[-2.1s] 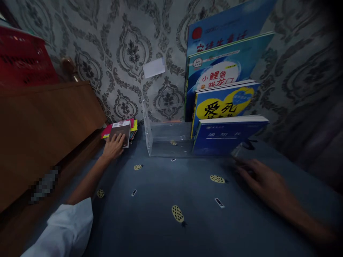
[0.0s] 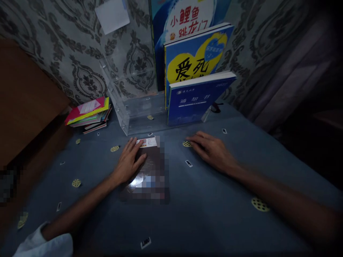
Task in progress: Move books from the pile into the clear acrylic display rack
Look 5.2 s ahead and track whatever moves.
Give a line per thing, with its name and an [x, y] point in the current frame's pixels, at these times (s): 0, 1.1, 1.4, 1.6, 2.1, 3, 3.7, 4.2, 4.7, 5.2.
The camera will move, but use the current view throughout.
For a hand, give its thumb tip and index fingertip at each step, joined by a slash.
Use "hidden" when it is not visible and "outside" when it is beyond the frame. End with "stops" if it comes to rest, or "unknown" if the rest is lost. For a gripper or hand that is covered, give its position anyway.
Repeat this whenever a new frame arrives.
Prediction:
paperback with blue-purple illustrated front and brown back: [147, 166] [159, 165] [159, 164] [157, 164] [157, 166] [159, 165] [156, 164] [156, 164] [152, 167] [147, 177]
left hand: [144, 154]/[143, 141] [149, 152]/[151, 141] [154, 151]/[157, 141] [161, 150]/[166, 140] [167, 148]/[172, 140] [150, 149]/[155, 141] [168, 165]/[178, 158] [172, 206]/[188, 198] [168, 204]/[184, 198] [159, 214]/[174, 203]
right hand: [191, 142]/[182, 140] [169, 149]/[162, 141] [173, 143]/[164, 137] [176, 140]/[168, 132] [176, 140]/[170, 129] [175, 140]/[166, 133] [175, 141]/[167, 134] [172, 144]/[165, 138] [173, 161]/[164, 154] [175, 198]/[166, 184]

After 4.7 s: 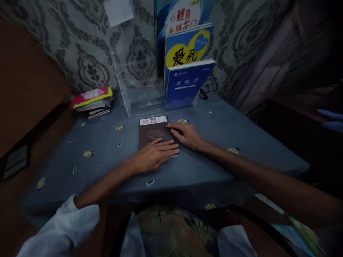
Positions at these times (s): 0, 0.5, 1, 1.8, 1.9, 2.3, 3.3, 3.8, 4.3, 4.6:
paperback with blue-purple illustrated front and brown back: [155, 135] [152, 140] [154, 137] [155, 138] [156, 139] [157, 135] [158, 137] [157, 135] [165, 162] [173, 190]
left hand: [169, 157]/[180, 153] [162, 163]/[173, 156] [139, 128]/[145, 124] [134, 166]/[144, 157] [135, 166]/[145, 157] [167, 166]/[177, 156] [147, 127]/[148, 127] [145, 130]/[149, 125] [149, 154]/[152, 144] [152, 177]/[156, 166]
right hand: [172, 130]/[164, 127] [173, 152]/[166, 145] [171, 156]/[167, 146] [171, 155]/[166, 144] [172, 155]/[166, 144] [174, 158]/[169, 139] [168, 122]/[159, 119] [176, 153]/[165, 140] [194, 197]/[178, 184] [212, 217]/[196, 213]

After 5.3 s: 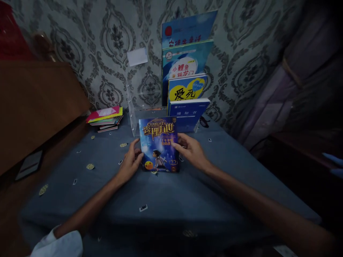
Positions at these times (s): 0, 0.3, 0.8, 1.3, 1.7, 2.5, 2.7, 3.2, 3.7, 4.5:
paperback with blue-purple illustrated front and brown back: [159, 144] [162, 157] [163, 158] [164, 157] [163, 156] [163, 154] [158, 154] [154, 155] [146, 155] [147, 155]
left hand: [144, 153]/[141, 140] [146, 155]/[148, 151] [151, 146]/[154, 141] [170, 141]/[175, 138] [170, 146]/[175, 141] [173, 183]/[184, 173] [169, 177]/[178, 175] [173, 176]/[169, 174] [158, 163]/[156, 157] [162, 155]/[156, 158]
right hand: [171, 143]/[170, 140] [171, 152]/[170, 146] [171, 151]/[168, 145] [173, 151]/[169, 145] [177, 147]/[171, 141] [178, 148]/[171, 144] [174, 150]/[168, 147] [170, 145]/[164, 136] [171, 145]/[166, 142] [175, 143]/[169, 141]

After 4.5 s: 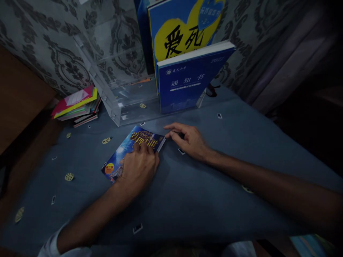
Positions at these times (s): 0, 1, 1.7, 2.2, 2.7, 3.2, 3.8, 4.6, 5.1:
paperback with blue-purple illustrated front and brown back: [134, 154] [131, 158] [131, 150] [131, 149] [128, 149] [127, 149] [127, 149] [131, 149] [131, 150]
left hand: [154, 151]/[147, 154] [130, 157]/[130, 144] [129, 152]/[125, 142] [129, 148]/[126, 138] [138, 181]/[140, 163] [136, 174]/[140, 162] [142, 162]/[146, 150] [142, 129]/[145, 125] [142, 129]/[142, 132]
right hand: [170, 133]/[161, 129] [157, 147]/[148, 143] [145, 137]/[139, 129] [146, 137]/[139, 130] [149, 163]/[140, 156] [151, 169]/[139, 168] [151, 173]/[142, 175] [150, 169]/[143, 171] unknown

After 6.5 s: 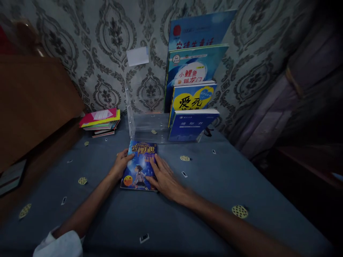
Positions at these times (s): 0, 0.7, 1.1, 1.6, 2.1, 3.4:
left hand: [135, 153]/[134, 149] [134, 156]/[133, 148] [133, 156]/[135, 148] [133, 156]/[136, 148] [144, 163]/[144, 149] [137, 163]/[134, 152]
right hand: [145, 178]/[148, 159] [148, 175]/[148, 159] [137, 165]/[133, 150] [147, 155]/[147, 146] [152, 153]/[149, 145] [149, 175]/[149, 159]

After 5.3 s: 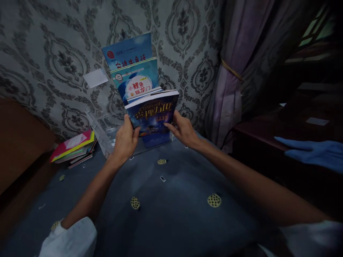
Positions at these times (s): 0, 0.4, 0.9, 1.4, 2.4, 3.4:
paperback with blue-purple illustrated front and brown back: [153, 118] [154, 119] [154, 129] [154, 129] [155, 128] [157, 129]
right hand: [164, 124]/[165, 117] [165, 122]/[165, 118] [167, 130]/[168, 128] [168, 129]/[164, 120] [167, 131]/[165, 119] [156, 151]/[158, 142]

